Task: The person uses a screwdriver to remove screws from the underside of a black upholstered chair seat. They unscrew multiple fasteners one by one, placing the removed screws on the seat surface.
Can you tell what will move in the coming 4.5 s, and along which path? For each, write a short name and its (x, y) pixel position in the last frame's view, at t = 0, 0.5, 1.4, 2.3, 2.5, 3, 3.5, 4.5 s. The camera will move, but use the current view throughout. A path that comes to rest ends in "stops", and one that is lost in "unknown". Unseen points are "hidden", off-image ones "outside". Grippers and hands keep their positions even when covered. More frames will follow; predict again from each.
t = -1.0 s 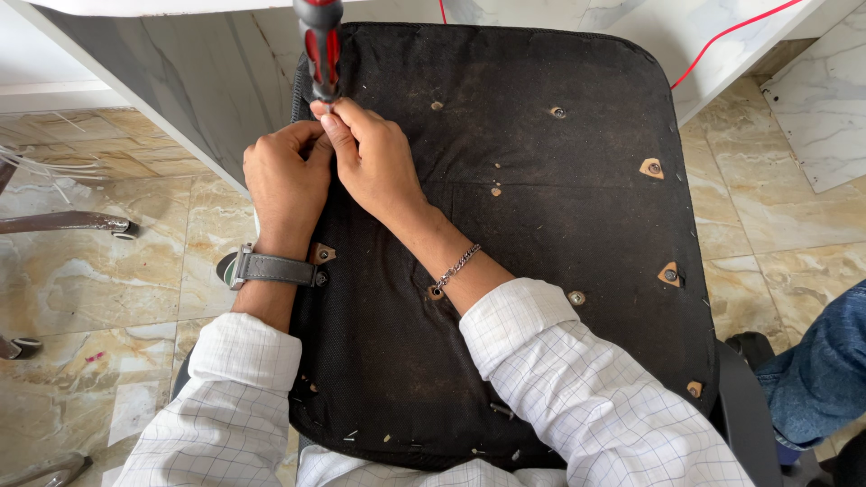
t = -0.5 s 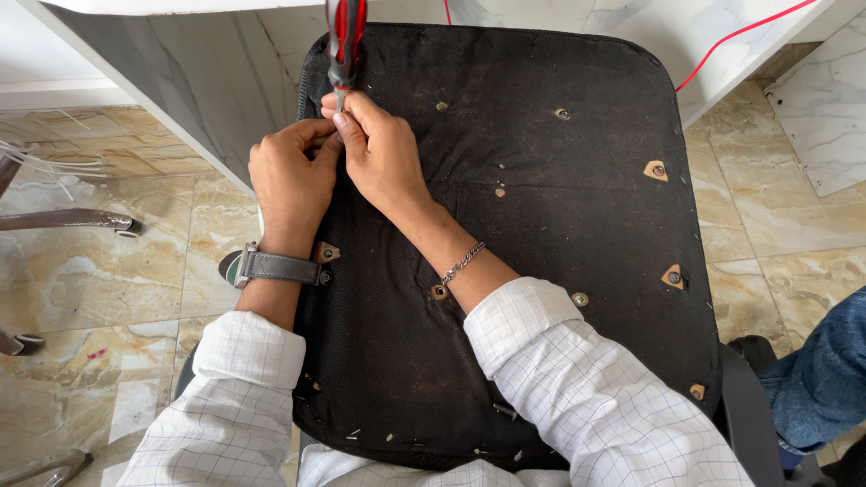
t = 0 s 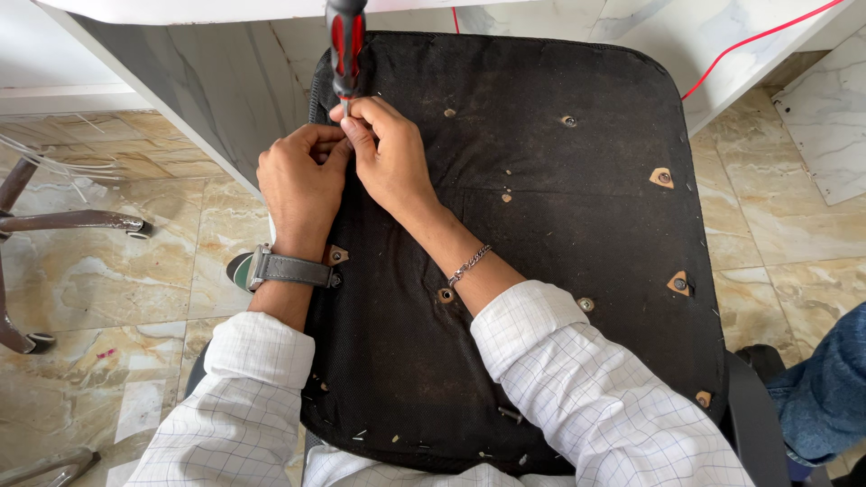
red and black screwdriver: (346, 49) (336, 60) (315, 63) (335, 67) (333, 66) (360, 46) (353, 43) (341, 62)

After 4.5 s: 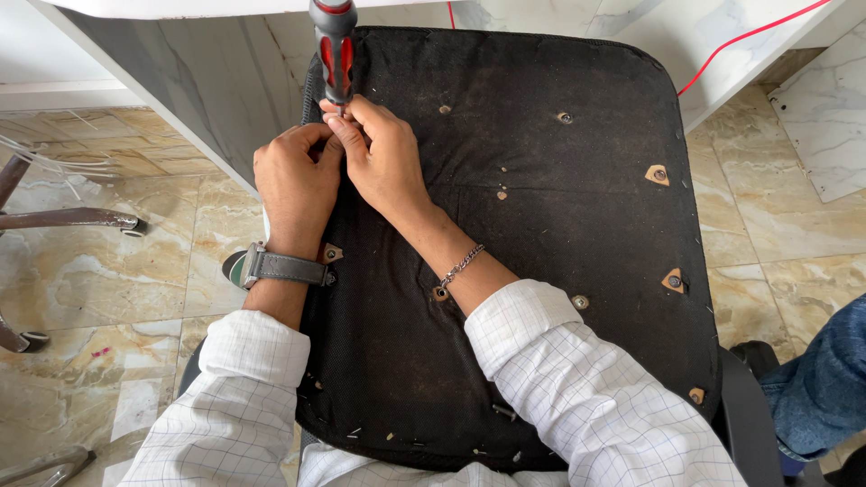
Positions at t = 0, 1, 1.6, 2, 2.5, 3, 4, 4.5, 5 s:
red and black screwdriver: (336, 60) (344, 64) (340, 69) (340, 67) (354, 68) (349, 70) (347, 71) (335, 68) (335, 65)

